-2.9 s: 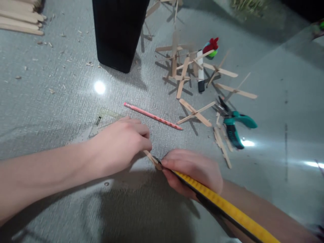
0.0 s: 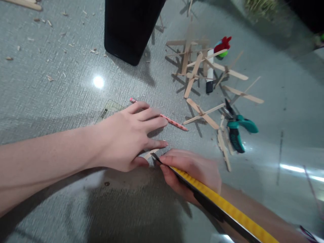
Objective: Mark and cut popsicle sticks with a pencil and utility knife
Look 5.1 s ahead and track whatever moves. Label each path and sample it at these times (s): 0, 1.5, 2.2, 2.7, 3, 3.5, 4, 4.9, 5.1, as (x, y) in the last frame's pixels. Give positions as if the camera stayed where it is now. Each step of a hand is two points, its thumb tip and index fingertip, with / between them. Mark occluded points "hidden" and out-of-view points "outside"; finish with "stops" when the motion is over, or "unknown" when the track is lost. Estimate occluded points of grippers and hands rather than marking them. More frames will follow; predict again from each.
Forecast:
yellow and black utility knife: (209, 197) (207, 203) (215, 202) (250, 201) (261, 202) (264, 201) (270, 207) (257, 205) (252, 201)
wooden popsicle stick: (148, 155) (149, 154) (150, 154) (141, 151) (143, 152) (144, 150) (147, 157) (165, 165) (168, 160)
left hand: (148, 163)/(165, 146) (150, 161)/(166, 146) (149, 161)/(164, 146) (152, 173)/(153, 143) (147, 166)/(157, 141) (150, 157)/(157, 136) (148, 142)/(139, 142) (145, 187)/(127, 196) (151, 180)/(135, 178)
right hand: (165, 164)/(160, 164) (163, 165)/(155, 168) (167, 165)/(162, 167) (189, 170)/(183, 170) (188, 169)/(183, 171) (188, 163)/(181, 168) (198, 163)/(194, 162) (187, 169)/(183, 171) (186, 167)/(181, 172)

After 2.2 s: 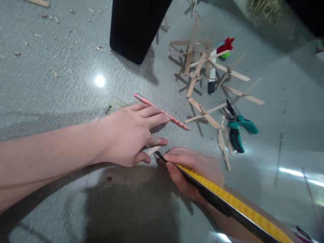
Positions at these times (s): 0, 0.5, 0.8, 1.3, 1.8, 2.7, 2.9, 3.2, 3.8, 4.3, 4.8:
yellow and black utility knife: (215, 196) (248, 194) (259, 196) (262, 195) (268, 201) (255, 198) (250, 195) (247, 193) (208, 179) (201, 173) (209, 195)
wooden popsicle stick: (151, 151) (143, 148) (144, 149) (146, 147) (149, 153) (167, 160) (170, 155) (171, 154) (166, 148) (154, 149) (142, 143)
left hand: (151, 158)/(165, 144) (153, 169)/(155, 140) (148, 162)/(158, 138) (152, 153)/(158, 133) (150, 138)/(141, 139) (148, 180)/(130, 189) (154, 173)/(138, 172) (155, 165)/(148, 165) (154, 152)/(155, 149) (153, 155)/(156, 148) (144, 152)/(148, 139)
right hand: (168, 161)/(164, 162) (190, 166)/(184, 165) (190, 165)/(184, 166) (189, 159)/(183, 164) (199, 159)/(195, 158) (188, 164)/(184, 167) (187, 162)/(182, 167) (188, 161)/(181, 164) (175, 153)/(169, 154) (181, 150)/(184, 133) (192, 164)/(186, 151)

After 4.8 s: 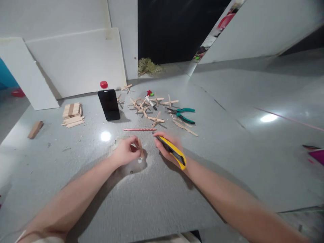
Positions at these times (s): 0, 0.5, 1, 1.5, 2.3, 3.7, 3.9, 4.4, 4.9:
yellow and black utility knife: (171, 148) (173, 151) (170, 155) (165, 155) (165, 154) (164, 157) stops
wooden popsicle stick: (140, 147) (145, 150) (144, 152) (145, 149) stops
right hand: (155, 140)/(153, 138) (159, 145)/(154, 142) (152, 151)/(150, 149) (152, 151)/(147, 149) (151, 152)/(147, 151) (150, 153)/(146, 153) (150, 152)/(145, 155) (151, 155)/(146, 156) (152, 154)/(146, 154)

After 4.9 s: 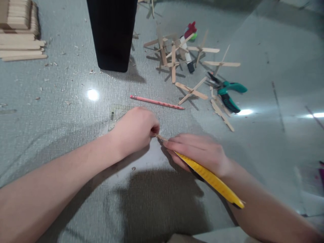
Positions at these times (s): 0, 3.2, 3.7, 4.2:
right hand: (173, 152)/(163, 152) (172, 154)/(165, 150) (172, 154)/(164, 152) (176, 153)/(170, 150)

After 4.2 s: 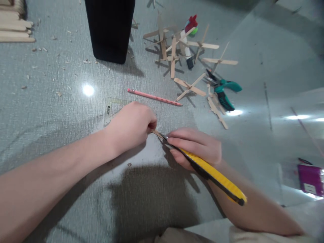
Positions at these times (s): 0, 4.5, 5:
yellow and black utility knife: (202, 166) (195, 167) (200, 167)
right hand: (172, 149)/(166, 146) (166, 146)/(160, 145) (169, 150)/(164, 150)

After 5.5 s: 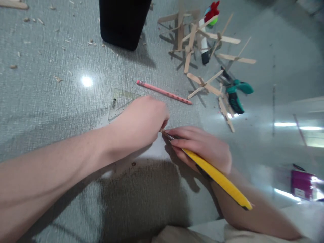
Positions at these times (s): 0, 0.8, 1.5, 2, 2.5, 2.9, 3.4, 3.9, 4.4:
yellow and black utility knife: (209, 170) (213, 170) (212, 169) (207, 175) (210, 171) (209, 175) (201, 177) (215, 171) (210, 175)
right hand: (175, 146)/(169, 147) (176, 146)/(172, 148) (176, 147)/(172, 147) (172, 146)/(165, 146) (175, 146)/(170, 147) (174, 147)/(168, 147) (171, 146)/(163, 144) (178, 148)/(176, 146) (176, 147)/(169, 147)

